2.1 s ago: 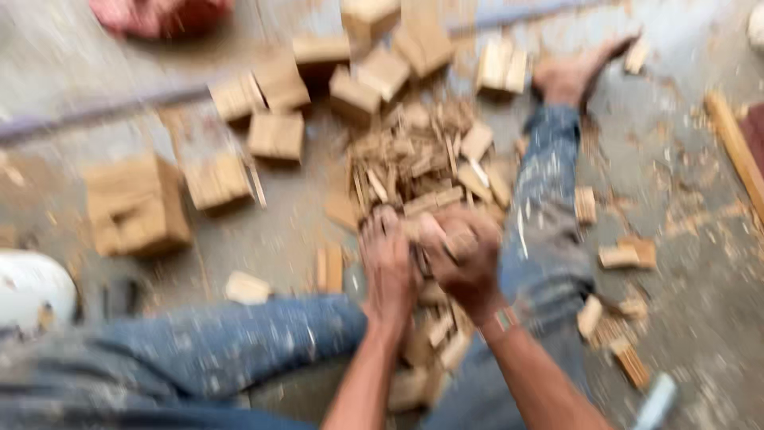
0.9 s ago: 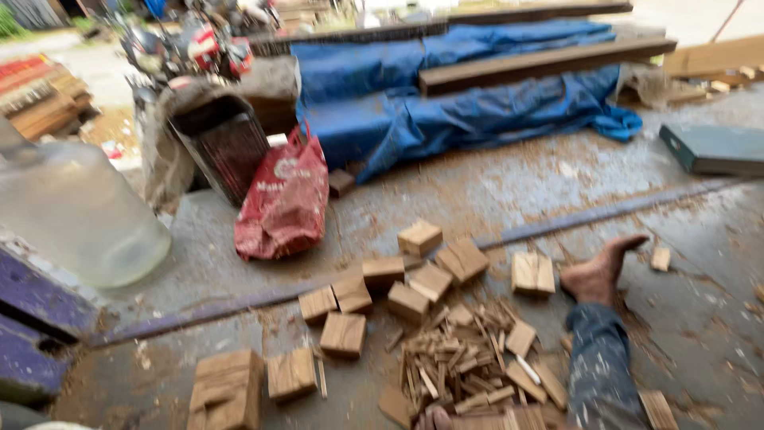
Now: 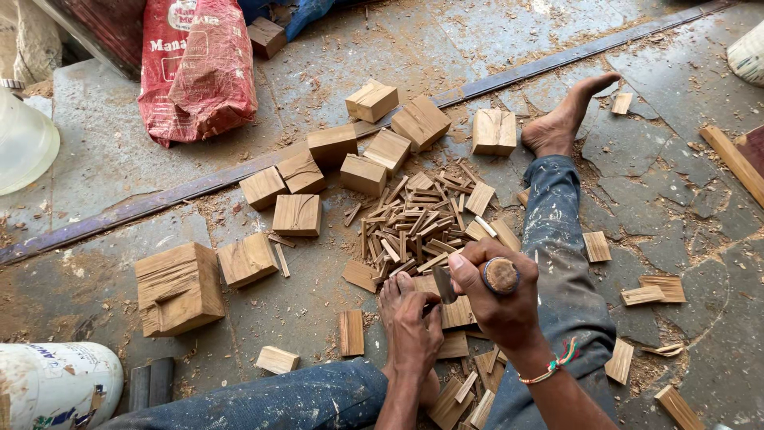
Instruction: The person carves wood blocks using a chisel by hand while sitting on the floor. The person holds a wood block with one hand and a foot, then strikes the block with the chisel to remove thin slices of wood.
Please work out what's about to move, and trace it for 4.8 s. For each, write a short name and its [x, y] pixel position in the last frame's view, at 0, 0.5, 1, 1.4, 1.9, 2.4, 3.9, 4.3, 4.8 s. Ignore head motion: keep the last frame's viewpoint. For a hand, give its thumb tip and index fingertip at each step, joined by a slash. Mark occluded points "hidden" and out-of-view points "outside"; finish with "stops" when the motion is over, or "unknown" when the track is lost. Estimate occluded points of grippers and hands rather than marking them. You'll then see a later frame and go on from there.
wide chisel with wooden handle and blue collar: [468, 279] [465, 279] [462, 279] [459, 278] [487, 268] [500, 273] [492, 276] [481, 279] [480, 282]
left hand: [437, 311]/[435, 303] [383, 263]/[376, 248] unknown
right hand: [455, 255]/[461, 271] [403, 217]/[408, 232] unknown

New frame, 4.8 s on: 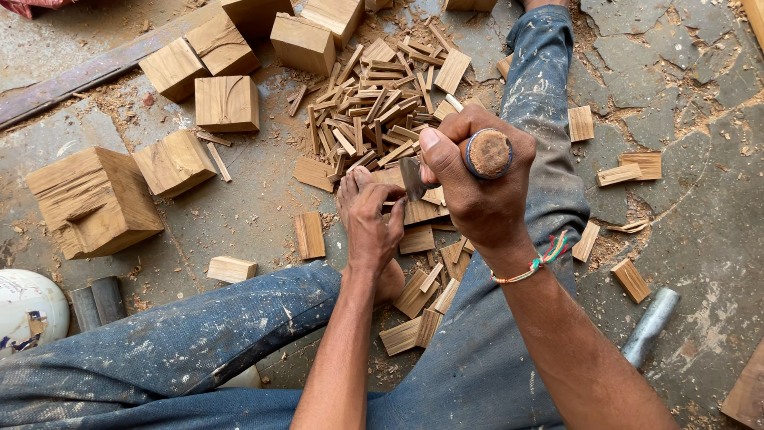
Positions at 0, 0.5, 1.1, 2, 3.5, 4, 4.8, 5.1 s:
wide chisel with wooden handle and blue collar: [437, 171] [432, 170] [450, 163] [491, 179] [439, 162] [424, 171] [498, 166] [428, 180]
small thin wood piece: [390, 205] [392, 201] [382, 189] [390, 202] hidden hidden [393, 206] [394, 201]
left hand: [401, 202]/[401, 194] [402, 201]/[399, 194] [376, 185]/[376, 181] [400, 200]/[398, 196] [393, 197]/[393, 190] [391, 196]/[384, 183] [396, 202]/[399, 195] [397, 199]/[397, 195]
right hand: [430, 134]/[438, 159] [420, 138]/[432, 163] [478, 133]/[483, 156] [543, 145]/[553, 169] [425, 127]/[439, 154] [425, 137]/[432, 146] [549, 131]/[558, 159] [413, 143]/[430, 171]

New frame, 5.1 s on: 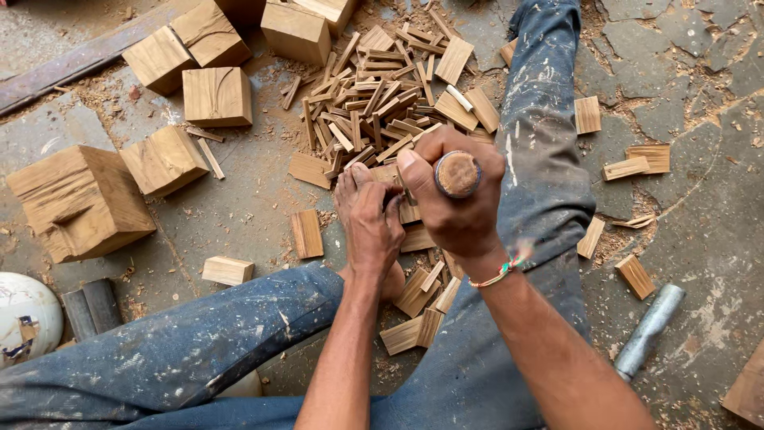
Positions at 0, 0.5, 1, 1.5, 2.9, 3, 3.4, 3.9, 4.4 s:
wide chisel with wooden handle and blue collar: [427, 184] [442, 162] [434, 177] [435, 171] [444, 166] [440, 165] [519, 186] [557, 258] [563, 263]
small thin wood piece: [393, 197] [392, 196] [394, 198] [393, 195] [393, 175] [393, 174] [386, 180] [348, 145] hidden
left hand: [396, 196]/[395, 192] [393, 196]/[394, 188] [401, 203]/[395, 187] [397, 201]/[395, 193] [396, 194]/[397, 185] [395, 192]/[393, 177] [378, 183]/[376, 178] [373, 153]/[347, 133] [433, 186]/[428, 182]
right hand: [412, 145]/[429, 174] [430, 138]/[443, 163] [421, 144]/[433, 170] [430, 129]/[444, 162] [439, 145]/[449, 165] [432, 149]/[440, 162] [600, 149]/[600, 182] [653, 223]/[629, 246] [655, 219]/[627, 247]

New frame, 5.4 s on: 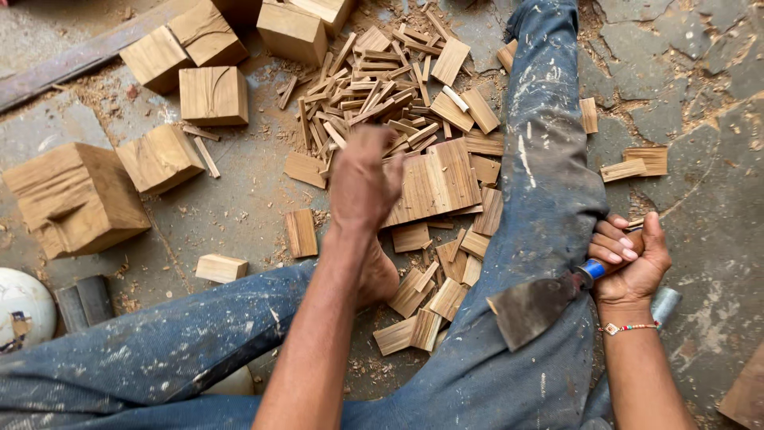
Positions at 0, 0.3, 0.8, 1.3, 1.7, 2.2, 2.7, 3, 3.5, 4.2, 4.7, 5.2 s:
wide chisel with wooden handle and blue collar: [591, 271] [629, 279] [662, 314] [649, 326] [646, 326] [647, 325] [629, 308] [637, 313] [645, 320] [630, 306] [629, 307] [622, 302]
flat light wood slat: hidden hidden hidden hidden [453, 234] [454, 238] [460, 237] [444, 243] [432, 265] stops
flat light wood slat: hidden hidden hidden hidden [463, 280] [464, 280] [444, 292] stops
flat tan wood slat: hidden hidden hidden hidden hidden hidden hidden [514, 249] [490, 233] [458, 212] hidden hidden
left hand: [401, 159]/[392, 142] [426, 236]/[428, 237] [456, 258]/[454, 241] [449, 271]/[449, 257] [463, 259]/[460, 256] [473, 263]/[465, 262] [458, 241]/[457, 231] [438, 240]/[431, 234] [514, 257]/[520, 249] [457, 205]/[449, 192] [469, 264]/[475, 240] [453, 216]/[459, 204]
right hand: [659, 210]/[630, 229] [691, 210]/[665, 226] [735, 251]/[710, 264] [721, 265]/[697, 280] [718, 266]/[692, 279] [718, 264]/[693, 278] [697, 248]/[676, 263] [704, 251]/[682, 266] [712, 259]/[689, 275] [693, 242]/[672, 258] [693, 243]/[672, 259] [687, 236]/[664, 255]

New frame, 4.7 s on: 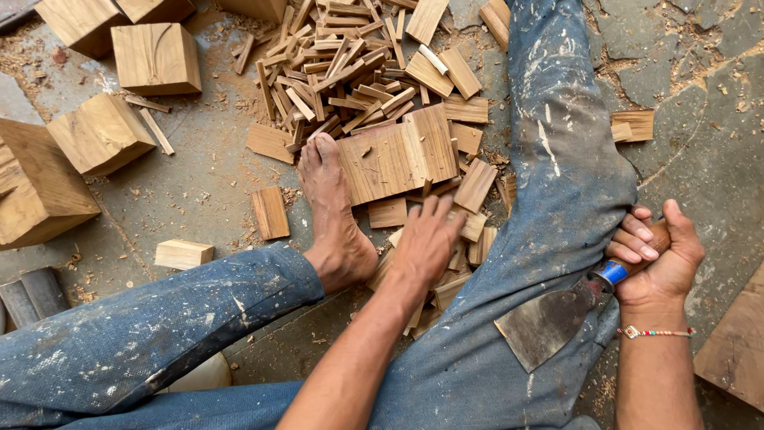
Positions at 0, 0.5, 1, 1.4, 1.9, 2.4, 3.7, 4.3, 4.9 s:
wide chisel with wooden handle and blue collar: [610, 274] [603, 270] [575, 255] [559, 242] [566, 203] [435, 131] [425, 132] [418, 136] [399, 172]
flat brown wood slat: hidden [439, 175] [433, 189] [417, 170] [394, 166] [386, 165] [389, 160] [383, 167] [368, 153]
left hand: [451, 237]/[456, 212] [433, 187]/[438, 174] [437, 196]/[438, 192] [417, 178]/[405, 149] [397, 168]/[393, 153] [394, 165]/[398, 159] [395, 165]/[394, 157] [385, 160]/[386, 148] [367, 150]/[368, 136]
right hand: [676, 208]/[654, 225] [670, 200]/[647, 220] [635, 184]/[613, 200] [613, 171]/[595, 188] [703, 121]/[685, 165] [454, 25]/[476, 79] [412, 36]/[428, 85] [433, 60]/[447, 97] [408, 125]/[416, 124]

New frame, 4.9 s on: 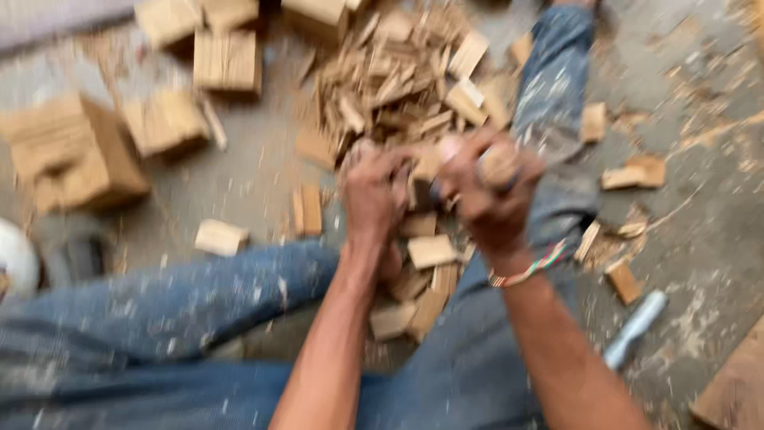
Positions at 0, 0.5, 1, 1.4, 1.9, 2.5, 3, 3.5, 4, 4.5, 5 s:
wide chisel with wooden handle and blue collar: [444, 188] [477, 166] [470, 180] [508, 158] [562, 174] [524, 166] [500, 124] [467, 145] [459, 146] [467, 142] [452, 131]
flat brown wood slat: [406, 171] [392, 173] [393, 176] [437, 231] [381, 136] [391, 148] [409, 173] [407, 181] [405, 180] [407, 184] [406, 164]
left hand: [405, 168]/[408, 155] [395, 173]/[397, 163] [397, 173]/[399, 163] [440, 217]/[439, 216] [385, 133]/[389, 126] [392, 147]/[393, 139] [415, 172]/[416, 161] [417, 181]/[419, 172] [416, 177]/[418, 169] [416, 177]/[418, 170] [408, 167]/[409, 155]
right hand: [458, 147]/[466, 147] [514, 110]/[521, 144] [503, 136]/[511, 168] [567, 103]/[568, 141] [658, 122]/[659, 156] [573, 90]/[582, 123] [545, 46]/[561, 52] [487, 74]/[498, 104] [472, 81]/[483, 124] [478, 76]/[492, 117] [424, 74]/[448, 101]

